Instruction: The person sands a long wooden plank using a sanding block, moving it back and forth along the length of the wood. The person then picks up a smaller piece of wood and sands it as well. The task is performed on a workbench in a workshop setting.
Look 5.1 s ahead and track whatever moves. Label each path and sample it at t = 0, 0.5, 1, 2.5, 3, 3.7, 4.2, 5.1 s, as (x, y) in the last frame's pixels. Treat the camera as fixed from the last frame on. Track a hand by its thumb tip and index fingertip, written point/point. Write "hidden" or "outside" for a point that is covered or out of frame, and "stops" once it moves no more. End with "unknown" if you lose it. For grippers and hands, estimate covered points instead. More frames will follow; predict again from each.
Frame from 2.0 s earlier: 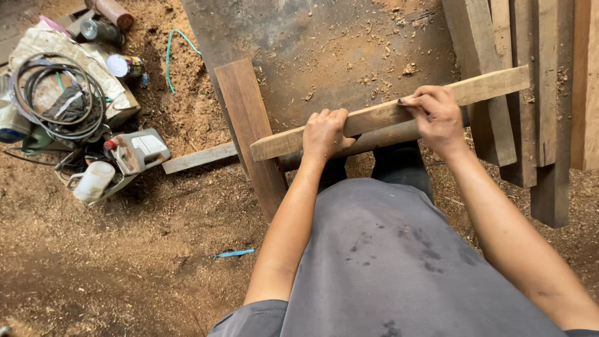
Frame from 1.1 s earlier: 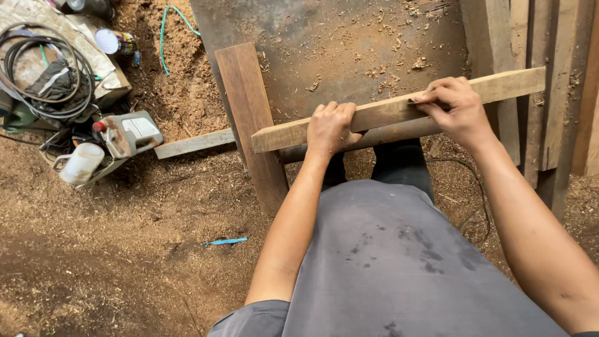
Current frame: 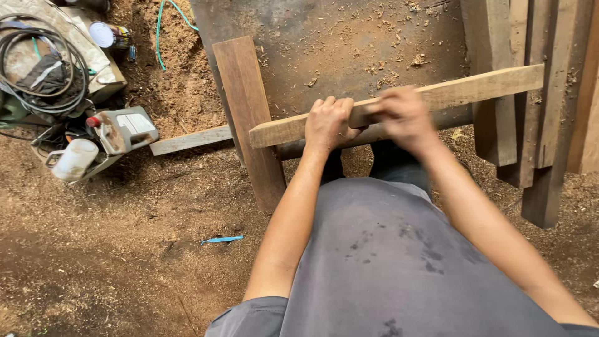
dark folded sandpaper: (373, 111) (357, 112) (382, 118) (373, 122) (366, 125) (400, 113) (367, 123) (361, 121)
right hand: (383, 115)/(373, 110) (363, 119)/(356, 116) (390, 122)/(380, 117) (385, 127)/(372, 120) (370, 131)/(364, 124) (402, 118)/(396, 111) (378, 127)/(368, 121) (381, 131)/(371, 124)

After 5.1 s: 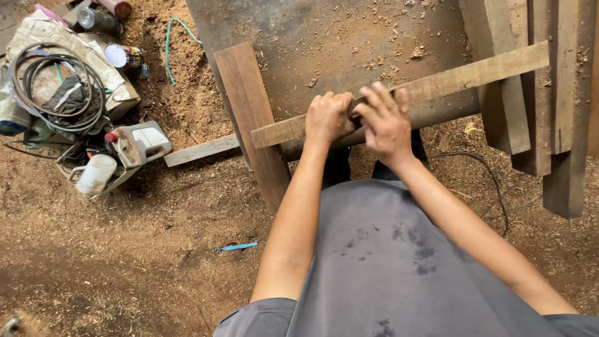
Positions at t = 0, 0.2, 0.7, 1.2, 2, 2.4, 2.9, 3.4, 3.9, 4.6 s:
dark folded sandpaper: (358, 109) (414, 97) (434, 84) (425, 88) (440, 83) (356, 116) (369, 105) (378, 106) (378, 106) (344, 117)
left hand: (353, 113)/(346, 106) (358, 123)/(343, 109) (357, 123)/(346, 109) (355, 123)/(345, 105) (360, 124)/(355, 98) (339, 132)/(334, 103) (328, 131)/(322, 107) (327, 131)/(321, 108) stops
right hand: (378, 117)/(368, 110) (428, 98)/(418, 90) (436, 85)/(432, 75) (434, 85)/(428, 76) (443, 90)/(440, 78) (371, 116)/(354, 105) (375, 105)/(367, 101) (387, 109)/(379, 103) (386, 107)/(379, 103) (353, 118)/(343, 114)

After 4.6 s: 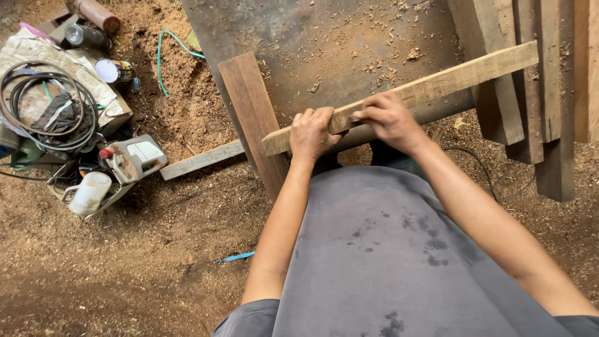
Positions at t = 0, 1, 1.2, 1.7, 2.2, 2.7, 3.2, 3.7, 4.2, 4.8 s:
dark folded sandpaper: (358, 119) (378, 107) (372, 110) (380, 101) (361, 106) (353, 115) (366, 112) (376, 105) (371, 100) (398, 47)
left hand: (336, 131)/(331, 113) (342, 132)/(332, 113) (341, 130)/(332, 113) (344, 129)/(332, 112) (344, 128)/(332, 112) (348, 123)/(332, 114) (348, 130)/(332, 116) (344, 129)/(329, 116) (344, 125)/(330, 112) (342, 133)/(334, 112)
right hand: (367, 120)/(357, 116) (384, 107)/(377, 102) (380, 114)/(370, 107) (384, 105)/(379, 100) (369, 109)/(364, 105) (361, 116)/(356, 112) (374, 110)/(365, 104) (381, 105)/(375, 102) (379, 99)/(374, 97) (406, 60)/(402, 52)

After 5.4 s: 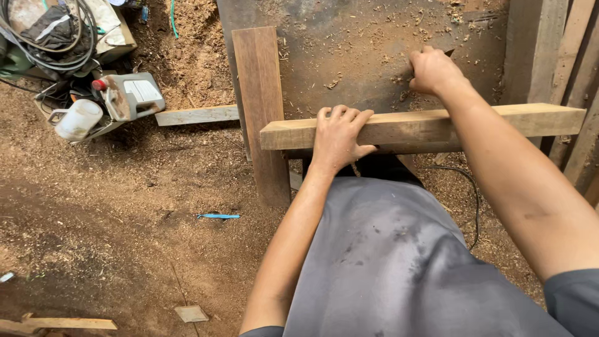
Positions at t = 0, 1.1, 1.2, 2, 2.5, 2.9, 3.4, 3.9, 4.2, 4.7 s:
long light wooden plank: (421, 127) (434, 128) (435, 129) (429, 128) (433, 131) (429, 129) (431, 128) (428, 129) (427, 130) (421, 138)
dark folded sandpaper: (444, 56) (443, 130) (443, 128) (527, 124) (555, 132) (476, 130) (470, 129) (471, 133) (393, 132) (390, 137)
left hand: (373, 148)/(369, 111) (353, 146)/(355, 119) (353, 146)/(353, 121) (357, 147)/(344, 125) (355, 147)/(348, 125) (354, 145)/(348, 122) (353, 147)/(347, 123) (353, 147)/(346, 124) (351, 145)/(346, 124) (326, 155)/(324, 119)
right hand: (412, 83)/(414, 64) (442, 148)/(442, 99) (443, 149)/(442, 97) (502, 131)/(524, 92) (549, 124)/(556, 112) (470, 126)/(481, 121) (461, 124)/(469, 116) (461, 127)/(467, 120) (388, 129)/(399, 121) (379, 129)/(390, 120)

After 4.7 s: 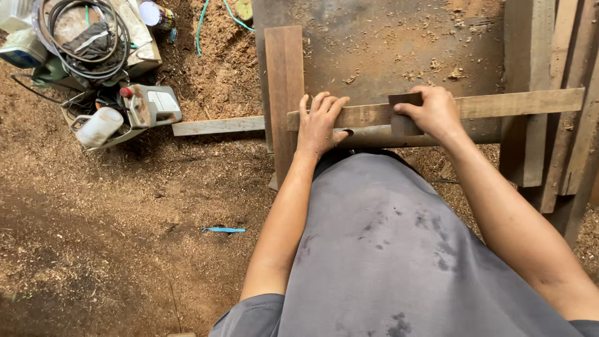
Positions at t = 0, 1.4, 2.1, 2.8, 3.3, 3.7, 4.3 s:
long light wooden plank: (435, 110) (423, 106) (439, 103) (432, 82) (430, 82) (435, 103) (438, 107)
dark folded sandpaper: (405, 113) (430, 97) (445, 105) (436, 72) (436, 99) (438, 95) (431, 109)
left hand: (346, 135)/(346, 97) (357, 122)/(342, 90) (367, 126)/(362, 104) (375, 121)/(370, 62) (386, 109)/(370, 79) (364, 129)/(376, 100) (372, 129)/(371, 104)
right hand: (396, 106)/(405, 99) (416, 102)/(421, 92) (430, 111)/(442, 95) (435, 86)/(439, 65) (434, 97)/(440, 83) (432, 94)/(428, 71) (435, 126)/(425, 82)

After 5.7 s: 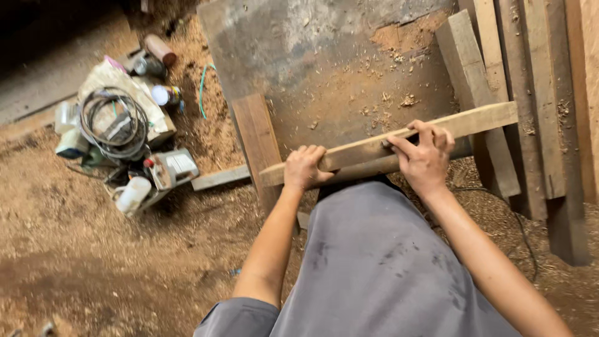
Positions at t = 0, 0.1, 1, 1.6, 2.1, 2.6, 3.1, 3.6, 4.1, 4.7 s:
long light wooden plank: (390, 144) (389, 148) (374, 148) (371, 145) stops
dark folded sandpaper: (393, 143) (394, 147) (356, 153) (353, 152) (330, 154) (311, 164) (325, 161) (351, 144) (323, 158) (362, 146)
left hand: (332, 174)/(323, 154) (331, 175)/(323, 156) (322, 174)/(315, 152) (320, 173)/(308, 153) (317, 173)/(306, 155) (321, 169)/(304, 155) (317, 174)/(305, 157) (319, 174)/(307, 154) (318, 169)/(305, 154) (317, 174)/(304, 154)
right hand: (393, 147)/(389, 141) (395, 149)/(389, 143) (361, 155)/(353, 151) (354, 156)/(342, 152) (338, 157)/(331, 152) (325, 167)/(317, 161) (339, 162)/(328, 159) (354, 153)/(345, 149) (331, 172)/(318, 165) (360, 157)/(351, 154)

